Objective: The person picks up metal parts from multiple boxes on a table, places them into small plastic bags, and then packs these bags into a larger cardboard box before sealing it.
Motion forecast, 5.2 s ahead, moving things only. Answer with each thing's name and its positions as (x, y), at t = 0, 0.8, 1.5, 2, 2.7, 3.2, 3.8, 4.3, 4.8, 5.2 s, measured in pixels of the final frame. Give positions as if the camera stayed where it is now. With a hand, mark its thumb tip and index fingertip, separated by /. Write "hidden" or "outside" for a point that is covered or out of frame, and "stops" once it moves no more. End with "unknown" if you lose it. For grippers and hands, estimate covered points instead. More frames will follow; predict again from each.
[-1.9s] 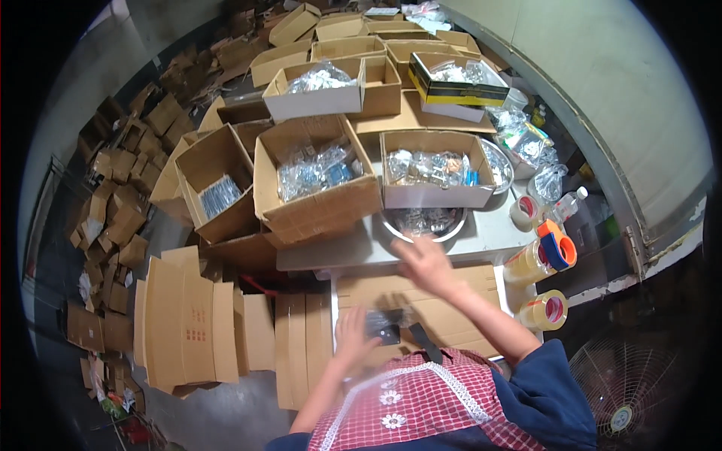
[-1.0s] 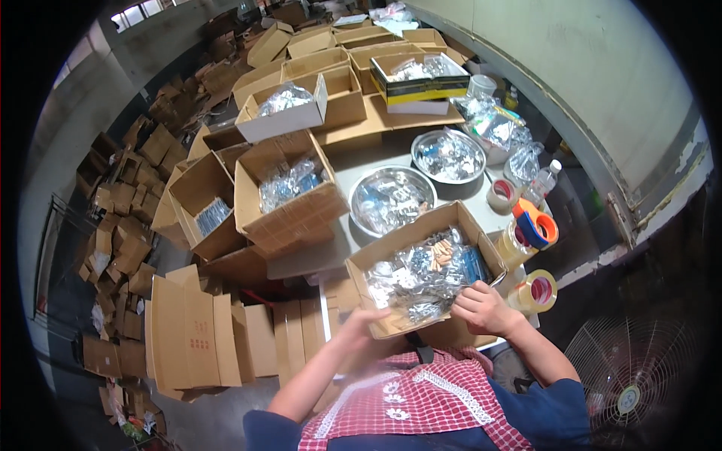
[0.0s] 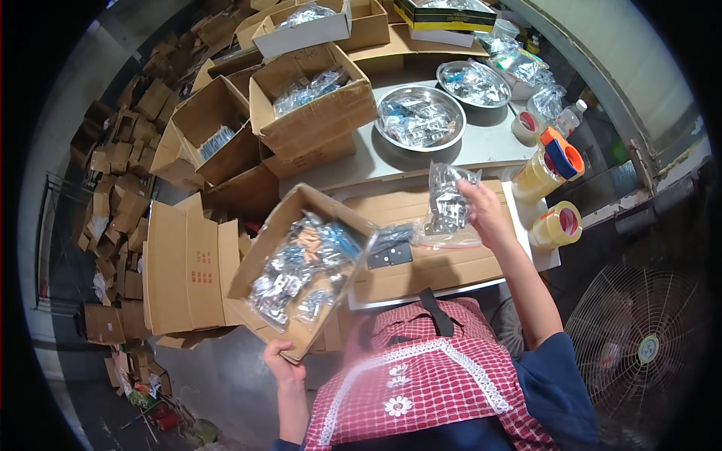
white-sided shallow cardboard box: (302, 271) (298, 277) (356, 273) (295, 271) (298, 268) (318, 226) (391, 226) (376, 216) (344, 220) (326, 228)
clear bag of metal hinges: (450, 203) (468, 228) (473, 225) (473, 225) (468, 220) (446, 217) (458, 208) (470, 198) stops
small bag of blue parts: (342, 241) (342, 241) (409, 256) (442, 232) (424, 232) stops
clear bag of metal hinges: hidden hidden hidden hidden hidden hidden (388, 247) (407, 198) (467, 182) (472, 212)
left hand: (287, 341)/(284, 334) (284, 345)/(277, 326) (318, 333)/(304, 298) (273, 337)/(259, 314) (277, 336)/(269, 316) (282, 305)/(275, 282) (353, 300)/(338, 262) (327, 290)/(316, 262) (295, 302)/(291, 277) (283, 307)/(277, 284)
right hand: (459, 184)/(453, 185) (472, 219)/(468, 216) (418, 246)/(417, 239) (431, 212)/(431, 211) (477, 239)/(472, 215) (453, 230)/(436, 210) (396, 250)/(387, 238) (407, 194)/(403, 187) (505, 151)/(483, 159) (487, 200)/(476, 193)

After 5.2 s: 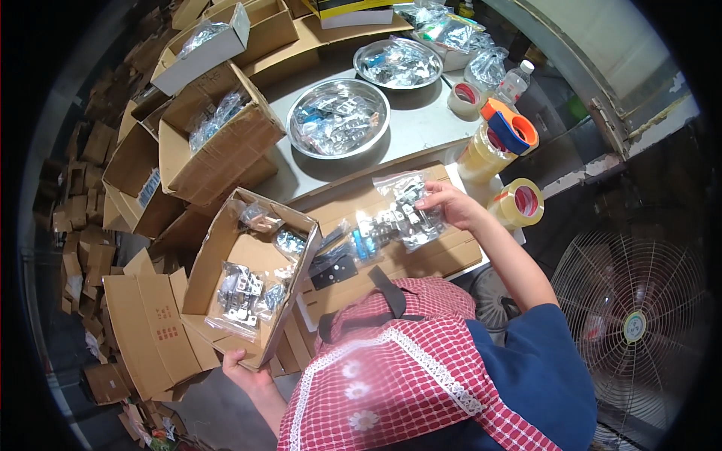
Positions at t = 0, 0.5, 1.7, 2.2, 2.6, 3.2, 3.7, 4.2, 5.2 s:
white-sided shallow cardboard box: (249, 276) (231, 275) (294, 259) (295, 272) (256, 279) (239, 280) (234, 297) (242, 290) (223, 293)
clear bag of metal hinges: (411, 210) (334, 254) hidden hidden (336, 267) (336, 267) (336, 267) (336, 267) (335, 275)
clear bag of metal hinges: (238, 295) (238, 295) (255, 273) (292, 189) (419, 193) (435, 210) stops
left hand: (241, 352)/(232, 328) (229, 353)/(216, 329) (282, 335)/(262, 295) (275, 346)/(257, 313) (245, 354)/(233, 329) (233, 354)/(224, 333) (239, 369)/(226, 352) (241, 363)/(231, 344) (227, 361)/(216, 342)
right hand: (421, 199)/(408, 191) (359, 266)/(348, 260) (291, 266)/(276, 262) (319, 172)/(308, 174) (425, 188)/(415, 177) (396, 238)/(379, 206) (397, 237)/(378, 227) (393, 240)/(375, 228) (311, 287)/(294, 267)

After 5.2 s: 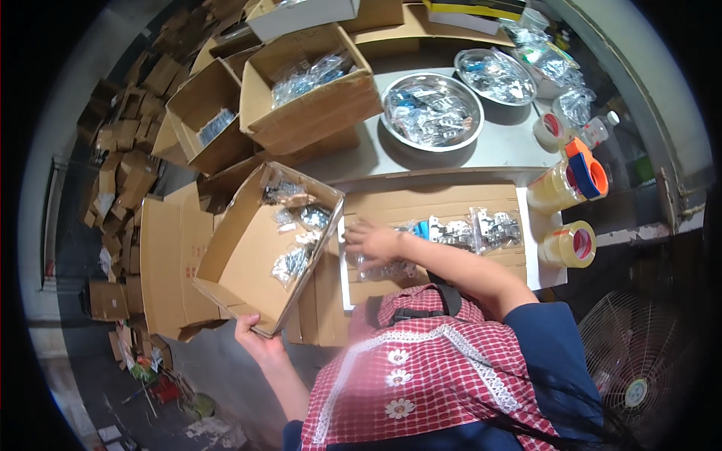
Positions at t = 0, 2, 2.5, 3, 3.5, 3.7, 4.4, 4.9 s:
white-sided shallow cardboard box: (271, 247) (386, 243) (398, 255) (421, 250) (377, 234) (390, 224) (429, 239) (403, 212)
tiny bag of white parts: (284, 216) hidden hidden hidden (478, 209) (482, 191) stops
left hand: (254, 317)/(247, 294) (324, 308)/(308, 261) (348, 306)/(308, 233) (369, 299)/(321, 226) (326, 276)/(282, 219) (325, 273)/(278, 213) (351, 291)/(311, 219) (341, 279)/(282, 232)
right hand: (359, 266)/(348, 242) (412, 247)/(418, 199) (407, 246)/(429, 180) (413, 235)/(421, 204) (474, 233)/(477, 220) (455, 244)/(458, 224) (411, 223)/(420, 194) (438, 216)/(434, 207)

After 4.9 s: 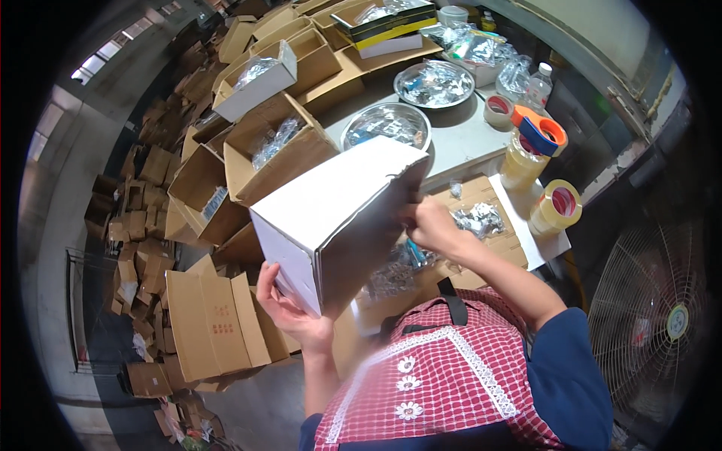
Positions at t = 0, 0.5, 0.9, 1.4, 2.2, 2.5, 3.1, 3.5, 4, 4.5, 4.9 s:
white-sided shallow cardboard box: (336, 223) (308, 204) (331, 211) (188, 218) (195, 190) stops
small bag of wooden dowels: hidden hidden hidden hidden hidden (453, 249) (453, 249) (453, 249) (453, 249) (453, 249) (391, 256)
left hand: (327, 298)/(267, 267) (295, 278)/(239, 243) (318, 284)/(274, 236) (208, 293)/(197, 284) (223, 240)/(222, 235) (326, 278)/(317, 265) (430, 281)/(413, 248) (421, 285)/(399, 255) (411, 288)/(389, 262) (429, 266)/(418, 242) (392, 267)/(391, 250)
right hand: (411, 226)/(405, 220) (426, 232)/(409, 217) (417, 257)/(411, 245) (464, 230)/(452, 226) (496, 234)/(490, 218) (500, 232)/(498, 215) (447, 233)/(442, 218) (451, 193)/(456, 183) (419, 273)/(412, 254) (463, 247)/(466, 240) (457, 255)/(462, 247)

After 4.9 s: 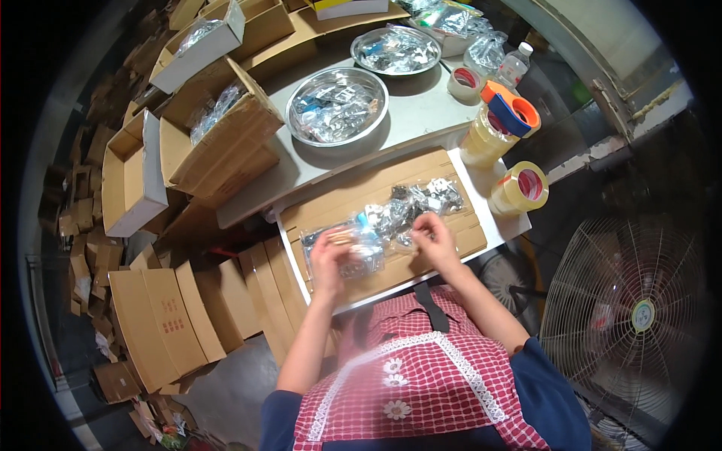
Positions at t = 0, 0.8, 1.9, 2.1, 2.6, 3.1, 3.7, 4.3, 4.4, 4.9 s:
small bag of wooden dowels: (342, 237) (318, 251) (318, 251) (318, 251) (318, 251) (318, 251) hidden hidden hidden hidden
left hand: (343, 248)/(341, 229) (363, 297)/(365, 279) (377, 290)/(383, 274) (396, 282)/(399, 261) (399, 282)/(401, 255) (391, 271)/(395, 259) (353, 217)/(346, 198) (385, 280)/(364, 232) (381, 285)/(364, 235) (379, 276)/(364, 228)
right hand: (413, 234)/(418, 225) (422, 231)/(422, 238) (467, 210)/(465, 206) (454, 235)/(450, 224) (431, 266)/(426, 254) (428, 259)/(424, 250) (433, 264)/(432, 261) (425, 236)/(405, 214) (416, 233)/(397, 208) (420, 258)/(384, 226)

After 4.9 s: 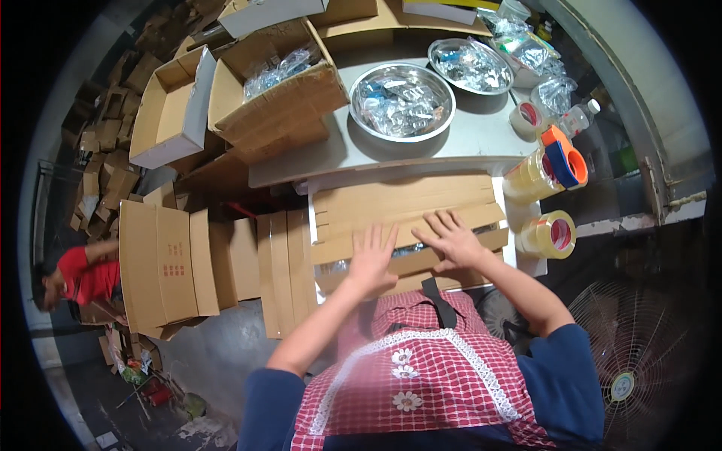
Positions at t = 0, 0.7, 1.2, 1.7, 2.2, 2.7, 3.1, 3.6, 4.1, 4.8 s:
orange and blue tape dispenser: (564, 158) (564, 158) (564, 158) (564, 158) (564, 158) (564, 158) (564, 158) (510, 175) (426, 221) (421, 236)
left hand: (394, 277)/(395, 227) (397, 273)/(390, 223) (382, 277)/(382, 243) (372, 282)/(357, 252) (391, 270)/(390, 232) (397, 274)/(403, 236) (398, 272)/(405, 238) (401, 271)/(408, 236) (406, 271)/(410, 242) (400, 272)/(402, 231)
right hand: (439, 271)/(415, 230) (425, 272)/(411, 217) (424, 269)/(406, 224) (424, 268)/(408, 222) (426, 267)/(408, 227) (436, 265)/(432, 220) (504, 201)/(506, 173) (515, 193)/(510, 165) (415, 206)/(425, 202) (420, 241)/(427, 227)

